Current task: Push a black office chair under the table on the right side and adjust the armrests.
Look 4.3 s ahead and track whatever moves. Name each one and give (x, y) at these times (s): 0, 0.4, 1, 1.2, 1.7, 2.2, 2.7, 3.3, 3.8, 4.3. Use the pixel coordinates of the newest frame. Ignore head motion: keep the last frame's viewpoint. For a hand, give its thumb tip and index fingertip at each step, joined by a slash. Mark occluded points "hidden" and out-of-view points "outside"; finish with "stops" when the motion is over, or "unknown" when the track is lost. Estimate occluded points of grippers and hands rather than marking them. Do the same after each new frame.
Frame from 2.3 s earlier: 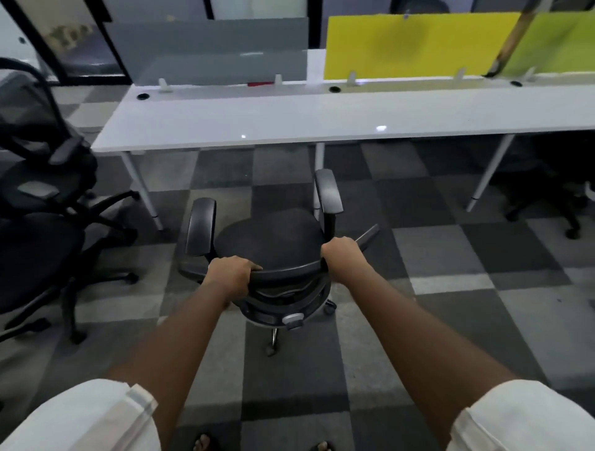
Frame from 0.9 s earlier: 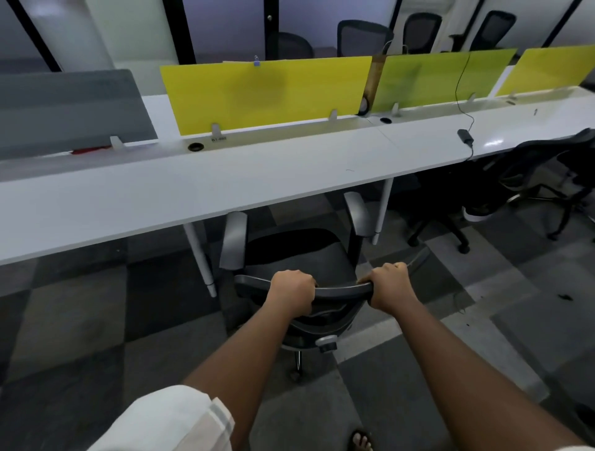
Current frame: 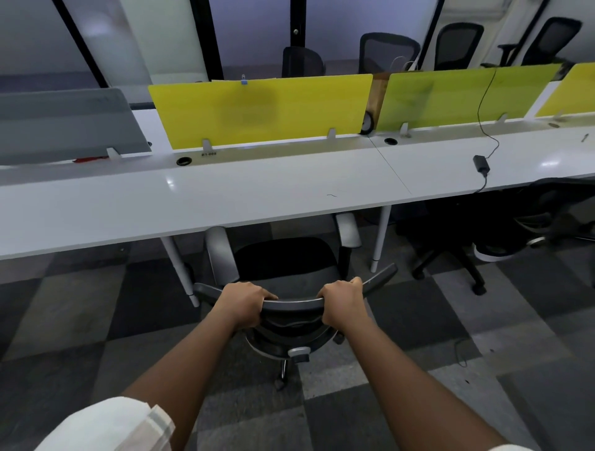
black mesh office chair: (290, 290) (288, 297) (284, 289) (284, 289) (284, 289) (274, 297) (275, 301) (267, 297) (260, 293) (258, 292)
left hand: (262, 312)/(282, 295) (259, 319)/(281, 302) (215, 270)/(215, 257) (182, 266)/(185, 249) (173, 260)/(182, 235) (200, 269)/(208, 257) (215, 273)/(225, 257) (217, 273)/(226, 260) (215, 275)/(224, 263) (211, 276)/(221, 264)
right hand: (332, 311)/(326, 307) (337, 316)/(330, 316) (236, 266)/(265, 259) (200, 246)/(233, 238) (189, 245)/(223, 231) (202, 253)/(226, 242) (206, 254)/(230, 242) (202, 254)/(227, 244) stops

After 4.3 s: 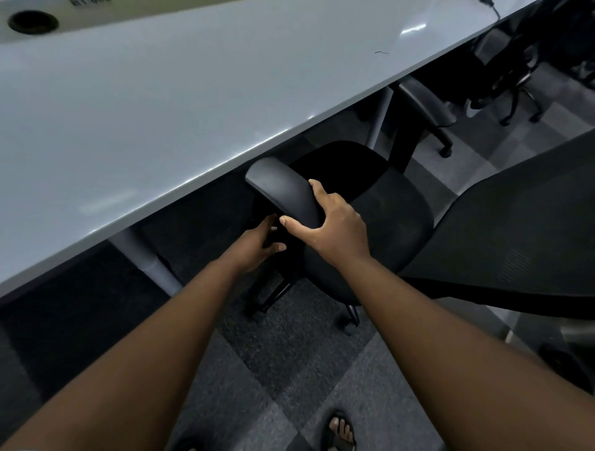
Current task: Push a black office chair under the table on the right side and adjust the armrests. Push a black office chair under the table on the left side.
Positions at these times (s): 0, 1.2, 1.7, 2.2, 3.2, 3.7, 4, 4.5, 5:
black mesh office chair: (409, 232) outside outside outside outside outside hidden hidden hidden
left hand: (284, 247)/(279, 220) outside outside outside unknown
right hand: (286, 217)/(317, 177) outside outside outside unknown

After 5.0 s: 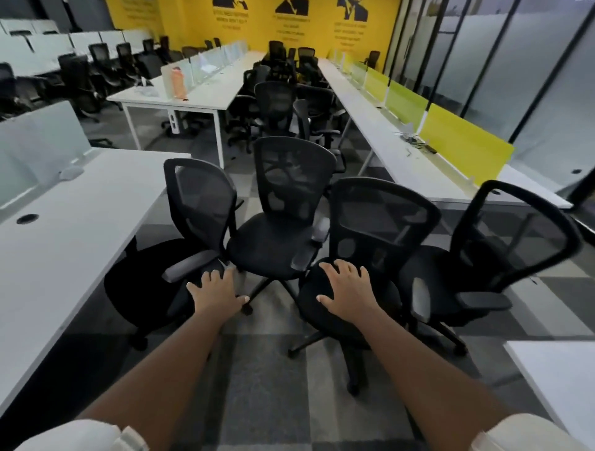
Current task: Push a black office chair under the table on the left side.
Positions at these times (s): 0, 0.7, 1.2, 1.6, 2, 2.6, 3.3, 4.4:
black mesh office chair: (181, 251) (181, 251) (181, 251) (191, 238) (184, 253) (181, 286) (195, 353) outside
left hand: (248, 293)/(227, 265) (237, 199)/(209, 193) (244, 183)/(220, 176) (233, 195)/(225, 190) (204, 235)/(200, 226) (178, 287)/(171, 280) (221, 371)/(219, 353) outside
right hand: (317, 296)/(323, 262) (271, 210)/(272, 191) (270, 197)/(266, 186) (260, 193)/(256, 183) (248, 206)/(232, 188) (232, 232)/(221, 241) (254, 306)/(238, 316) outside

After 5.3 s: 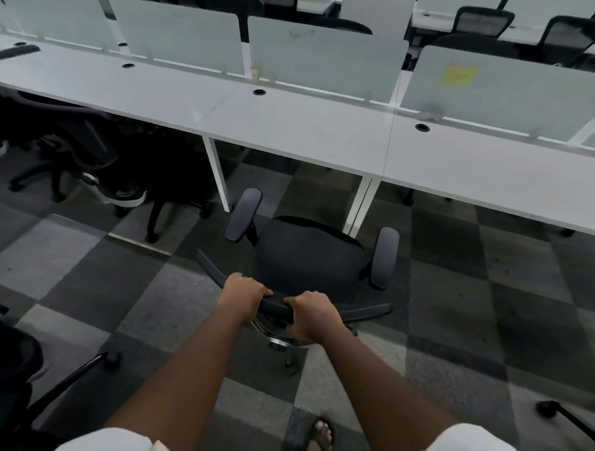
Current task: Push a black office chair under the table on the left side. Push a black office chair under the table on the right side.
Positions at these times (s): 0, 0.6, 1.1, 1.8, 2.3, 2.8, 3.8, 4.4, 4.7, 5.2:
black mesh office chair: (296, 284) (275, 235) (264, 201) (261, 191) (250, 185) (250, 185) hidden hidden hidden hidden
left hand: (259, 301)/(271, 291) (233, 229)/(246, 222) (226, 187)/(238, 180) (233, 163)/(249, 158) (257, 167)/(273, 134) (342, 232)/(374, 192) outside outside unknown
right hand: (286, 319)/(284, 304) (257, 238)/(257, 229) (244, 191)/(247, 181) (250, 170)/(252, 163) (263, 172)/(277, 143) (356, 239)/(414, 216) outside unknown

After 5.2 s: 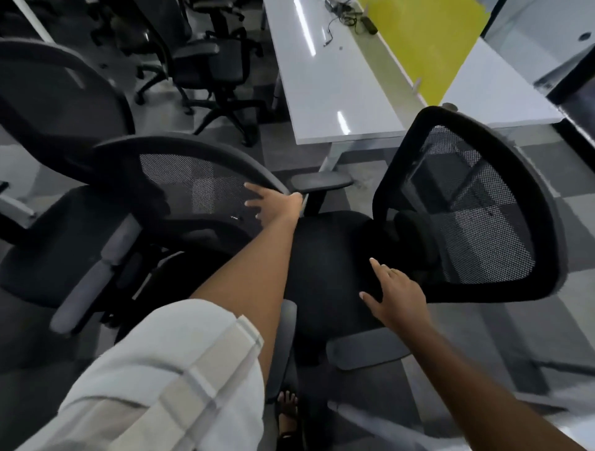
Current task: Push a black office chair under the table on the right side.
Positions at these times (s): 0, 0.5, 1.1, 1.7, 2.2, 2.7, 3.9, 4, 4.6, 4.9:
black mesh office chair: (200, 242) (203, 293) (188, 370) (169, 409) outside outside outside outside hidden hidden
left hand: (297, 196)/(246, 186) (295, 278)/(251, 246) outside outside outside outside unknown
right hand: (363, 290)/(378, 255) (348, 292)/(359, 251) (291, 400)/(234, 368) outside outside outside unknown

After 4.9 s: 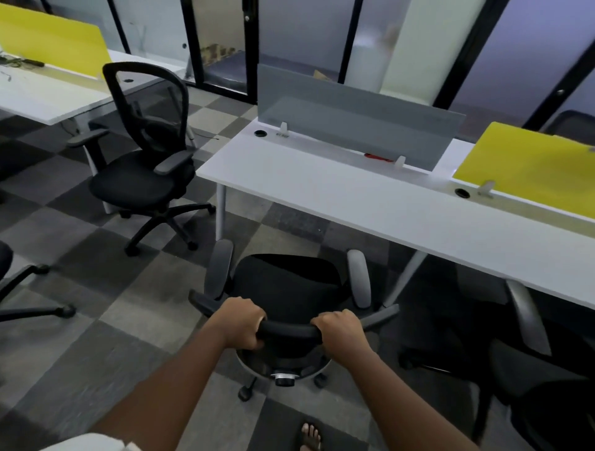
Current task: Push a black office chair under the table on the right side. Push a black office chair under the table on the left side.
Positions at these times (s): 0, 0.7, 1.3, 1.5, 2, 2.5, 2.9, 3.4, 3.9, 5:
black mesh office chair: (286, 312) (347, 235) (346, 219) (337, 218) (298, 217) hidden hidden hidden hidden hidden
black mesh office chair: (7, 265) (7, 265) (7, 265) (7, 265) (7, 265) (7, 265) (7, 265) (7, 265) (7, 265) outside
left hand: (260, 342)/(255, 328) (310, 243)/(314, 238) (316, 219)/(323, 212) (317, 221)/(324, 213) (217, 186)/(213, 157) (33, 180)/(4, 174) outside outside outside outside
right hand: (321, 335)/(317, 334) (355, 257)/(353, 255) (357, 234)/(358, 231) (354, 236)/(357, 232) (242, 182)/(255, 160) (109, 171)/(109, 151) (32, 122)/(30, 104) outside outside outside

